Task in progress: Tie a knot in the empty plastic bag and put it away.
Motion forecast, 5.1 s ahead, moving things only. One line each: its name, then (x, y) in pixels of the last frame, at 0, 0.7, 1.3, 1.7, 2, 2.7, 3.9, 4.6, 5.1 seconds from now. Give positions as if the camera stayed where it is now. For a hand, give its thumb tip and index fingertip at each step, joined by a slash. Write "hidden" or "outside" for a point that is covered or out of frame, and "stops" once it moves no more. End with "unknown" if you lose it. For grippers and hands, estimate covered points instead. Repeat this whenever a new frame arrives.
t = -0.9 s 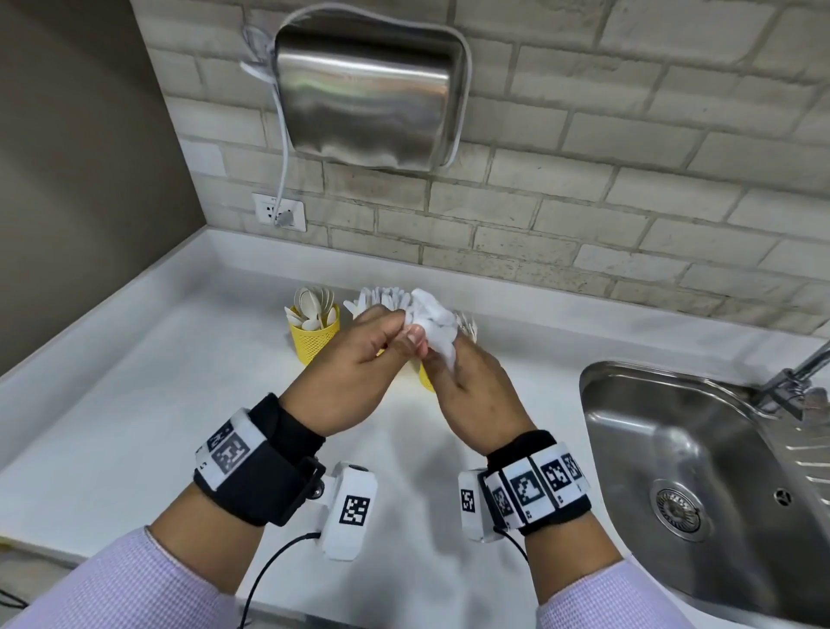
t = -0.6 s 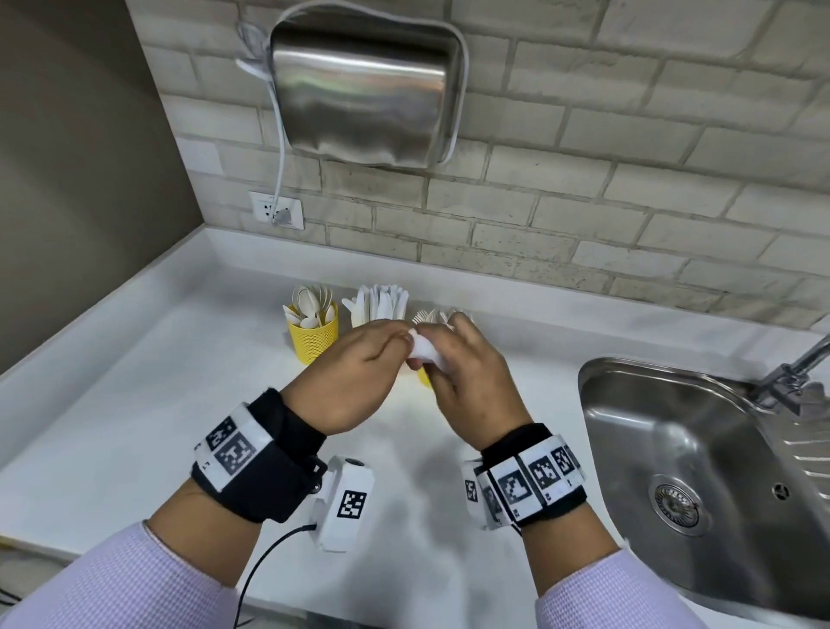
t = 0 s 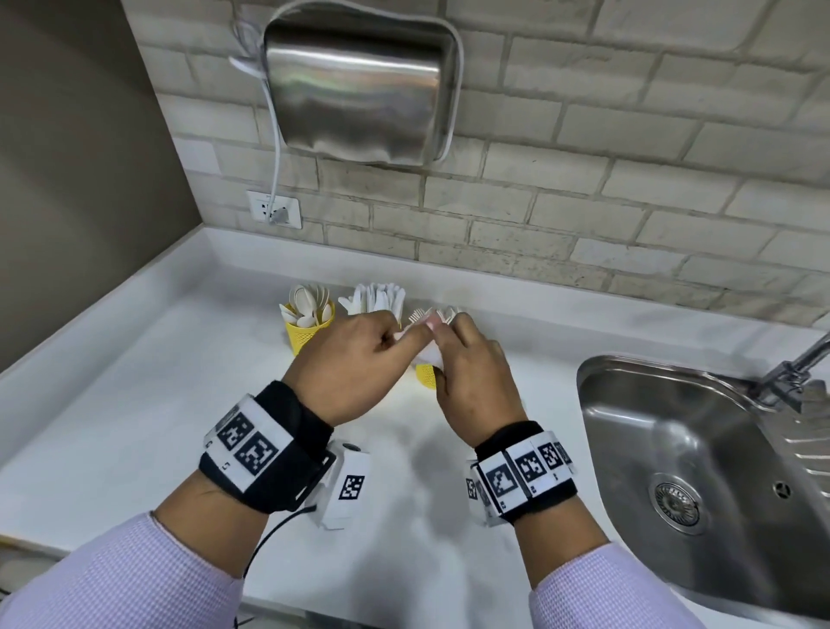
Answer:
white plastic bag: (428, 348) (407, 348) (432, 353) (397, 316) (385, 319) (386, 329) hidden (405, 351) hidden
left hand: (433, 321)/(382, 362) (408, 323)/(420, 324) (416, 364)/(420, 382) (381, 322)/(398, 330) (368, 324)/(380, 341) (375, 333)/(389, 341) (395, 361)/(406, 373) (396, 358)/(404, 333) (416, 366)/(422, 362)
right hand: (440, 368)/(426, 335) (394, 383)/(398, 349) (437, 286)/(435, 295) (389, 343)/(371, 357) (370, 364)/(356, 364) (403, 334)/(410, 348) (391, 316)/(390, 349) (407, 323)/(399, 342) (420, 321)/(394, 335)

